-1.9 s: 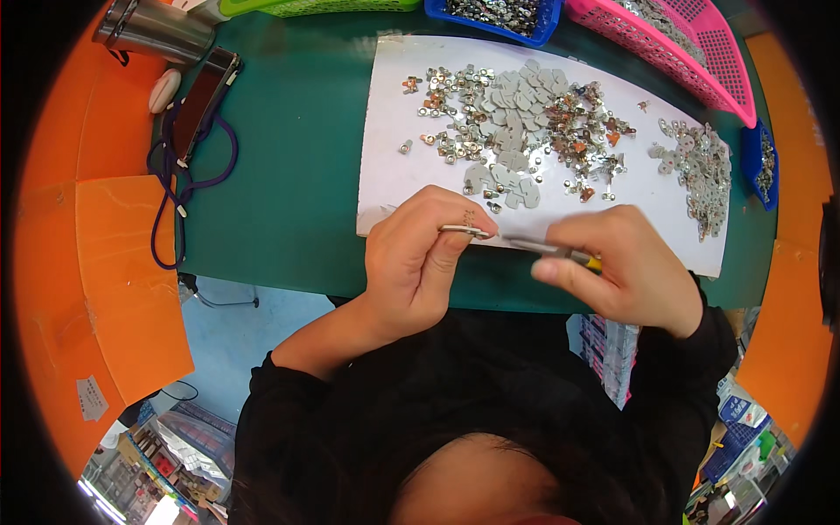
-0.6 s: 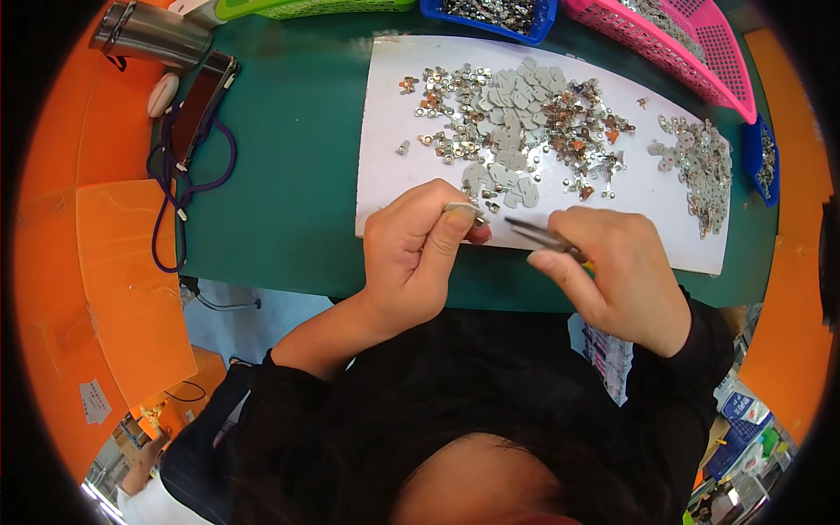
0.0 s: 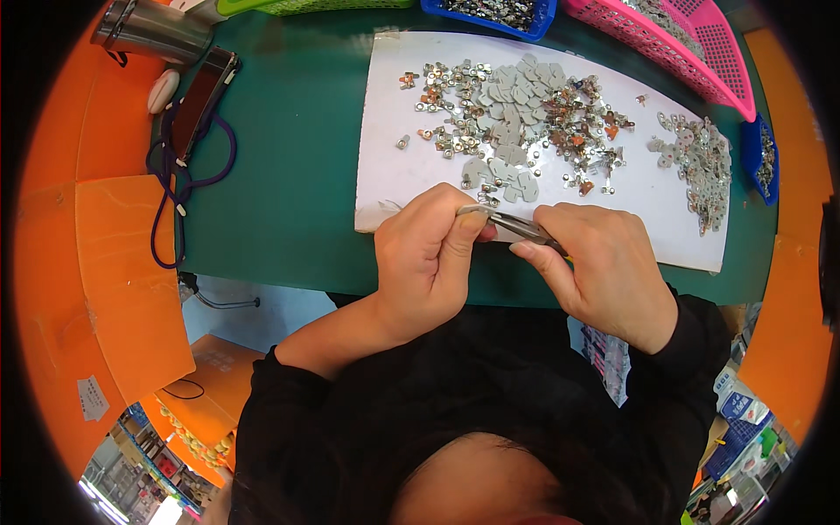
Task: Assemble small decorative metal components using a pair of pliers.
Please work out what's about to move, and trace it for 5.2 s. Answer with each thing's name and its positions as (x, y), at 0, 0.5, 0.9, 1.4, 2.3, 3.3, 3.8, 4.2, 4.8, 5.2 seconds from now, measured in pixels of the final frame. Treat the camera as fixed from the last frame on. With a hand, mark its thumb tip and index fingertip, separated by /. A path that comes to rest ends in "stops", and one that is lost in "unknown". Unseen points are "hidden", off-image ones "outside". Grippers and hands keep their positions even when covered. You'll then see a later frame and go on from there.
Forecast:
yellow-handled needle-nose pliers: (549, 239) (542, 236) (542, 230) (705, 221) (673, 205) (528, 291) (546, 203) (533, 243) (540, 237) (568, 236)
grey disc with metal fittings: hidden hidden hidden hidden hidden (483, 231) (398, 195) (391, 198) (447, 207) (482, 190)
small silver metal clip: hidden hidden hidden hidden hidden (492, 200) (492, 200) (497, 211) (501, 198) (503, 187)
left hand: (478, 208)/(476, 225) (470, 203)/(475, 226) (476, 201)/(488, 214) (381, 164)/(403, 169) (391, 144)/(388, 124) (471, 232)/(478, 211) (390, 200)/(393, 187) (386, 201)/(388, 187) (445, 209)/(445, 198) (468, 184)/(476, 180)
right hand: (525, 253)/(547, 239) (519, 248)/(539, 231) (533, 238)/(560, 228) (697, 208)/(698, 227) (657, 194)/(659, 193) (510, 235)/(515, 219) (547, 202)/(528, 175) (532, 225)/(515, 209) (532, 215)/(519, 198) (523, 200)/(524, 191)

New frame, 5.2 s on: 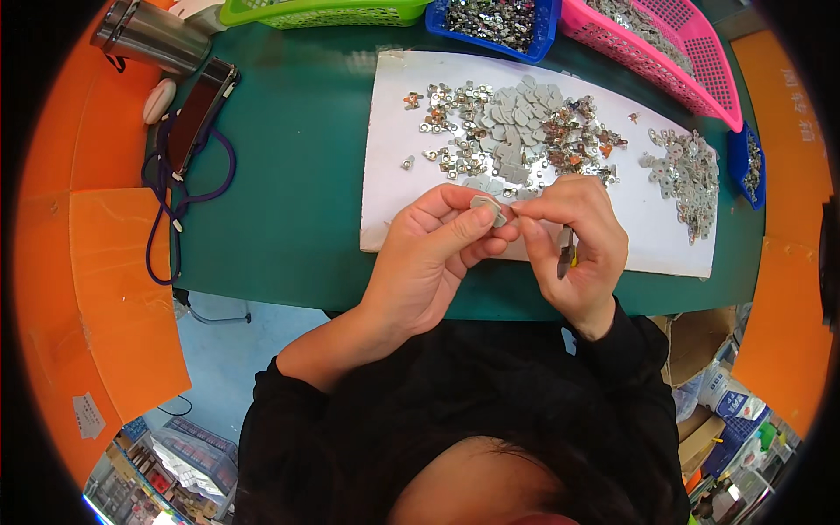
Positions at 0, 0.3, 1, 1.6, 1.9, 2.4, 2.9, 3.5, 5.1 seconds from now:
yellow-handled needle-nose pliers: (568, 252) (576, 237) (559, 222) (547, 274) (532, 230) (533, 240) (536, 237) (526, 268) (542, 245)
grey disc with metal fittings: (487, 210) (499, 217) (506, 242) (454, 219) (459, 230) (464, 253) (461, 230) (464, 241) (478, 233)
left hand: (474, 204)/(481, 200) (488, 214)/(493, 208) (494, 241)/(501, 222) (450, 231)/(441, 211) (450, 242)/(439, 223) (462, 258)/(454, 244) (452, 240)/(447, 225) (457, 241)/(448, 232) (470, 241)/(467, 224)
right hand: (526, 218)/(527, 210) (529, 218)/(535, 214) (519, 233)/(520, 239) (500, 253)/(500, 217) (543, 228)/(526, 181) (547, 221)/(534, 183) (536, 227)/(540, 216) (502, 286)/(530, 324) (535, 259)/(560, 241)

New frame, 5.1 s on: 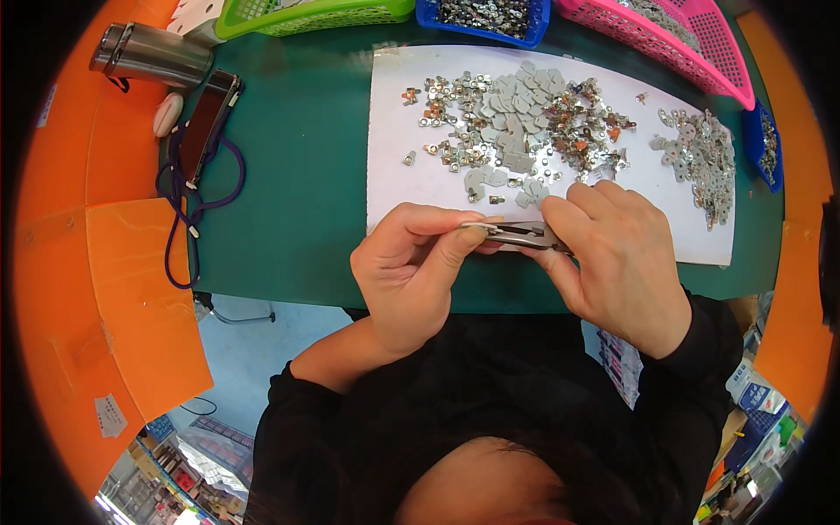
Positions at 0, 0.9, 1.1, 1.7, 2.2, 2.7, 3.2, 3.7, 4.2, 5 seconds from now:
yellow-handled needle-nose pliers: (549, 236) (535, 247) (518, 276) (615, 226) (618, 300) (610, 297) (601, 263) (601, 251) (569, 235) (553, 246)
grey disc with metal fittings: (478, 227) (472, 231) (462, 263) (481, 236) (544, 250) (539, 243) (525, 227) (521, 246) (501, 237) (502, 243)
small shiny metal bracket: (589, 192) (589, 192) (589, 192) (577, 216) (563, 243) (560, 234) (537, 219) (529, 240) hidden hidden
left hand: (469, 236)/(466, 219) (466, 238)/(464, 228) (452, 264)/(446, 253) (476, 233)/(478, 223) (525, 225)/(561, 228) (524, 223)/(557, 225) (510, 225)/(517, 203) (503, 241)/(514, 224) (490, 236)/(493, 218) (489, 238)/(495, 229)
right hand: (543, 251)/(567, 232) (536, 264)/(556, 249) (524, 285)/(542, 267) (604, 215)/(603, 198) (550, 254)/(578, 240) (539, 248)/(572, 234) (527, 246)/(544, 222) (526, 253)/(535, 230) (542, 244)/(561, 207) (534, 255)/(558, 226)

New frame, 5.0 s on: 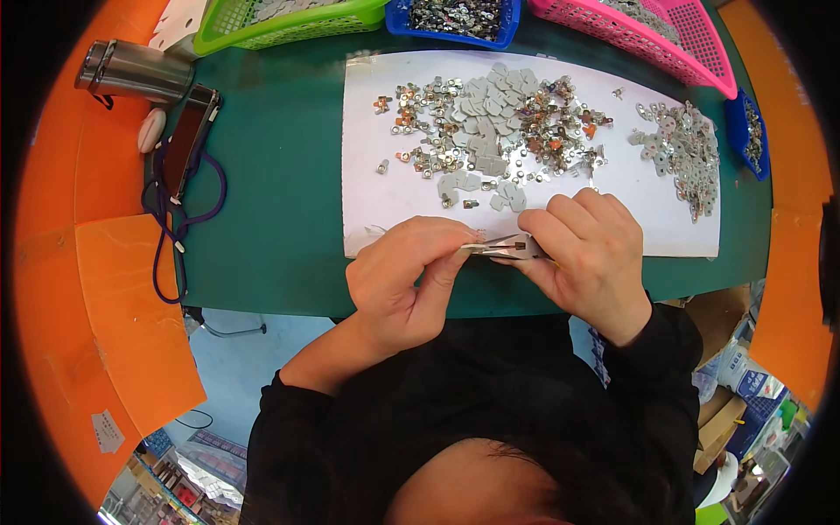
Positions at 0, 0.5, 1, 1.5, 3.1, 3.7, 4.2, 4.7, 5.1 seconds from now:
yellow-handled needle-nose pliers: (530, 247) (544, 236) (540, 269) (520, 269) (535, 255) (709, 200) (643, 202) (560, 227) (558, 222)
left hand: (463, 242)/(467, 232) (469, 238)/(464, 234) (455, 233)/(451, 239) (463, 239)/(458, 245) (466, 254)/(459, 259) (389, 143)/(384, 136) (465, 191)/(461, 173) (447, 205)/(440, 181) (456, 194)/(449, 181)
right hand: (512, 257)/(534, 226) (540, 250)/(557, 216) (519, 273)/(542, 291) (508, 267)/(530, 328) (519, 275)/(563, 261) (695, 199)/(695, 204) (630, 193)/(633, 191) (539, 228)/(544, 203) (526, 217)/(533, 199)

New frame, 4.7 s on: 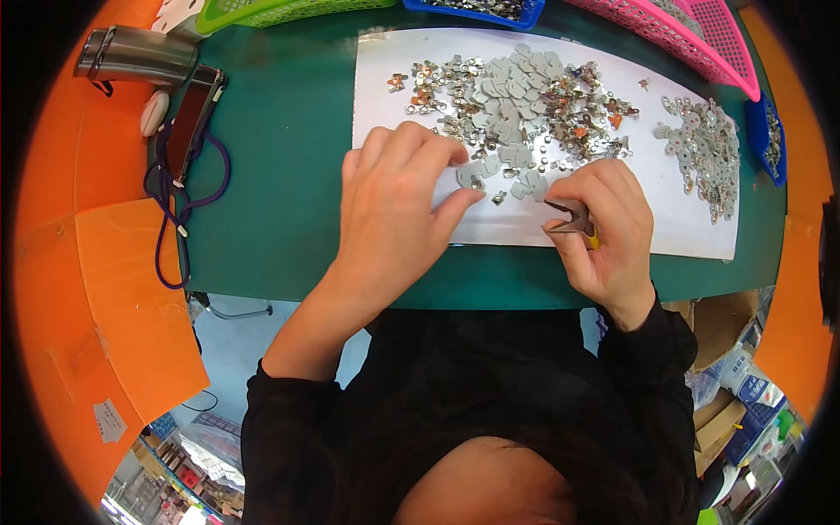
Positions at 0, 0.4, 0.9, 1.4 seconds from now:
yellow-handled needle-nose pliers: (583, 220) (580, 215) (555, 185) (541, 251)
small silver metal tab: (466, 176) (466, 172) (487, 150) hidden
left hand: (463, 191)/(457, 166) (475, 180)/(467, 166) (489, 156)/(496, 145) (483, 224)/(497, 207)
right hand: (560, 220)/(567, 194) (547, 208)/(556, 189) (523, 177)/(526, 157) (520, 222)/(520, 202)

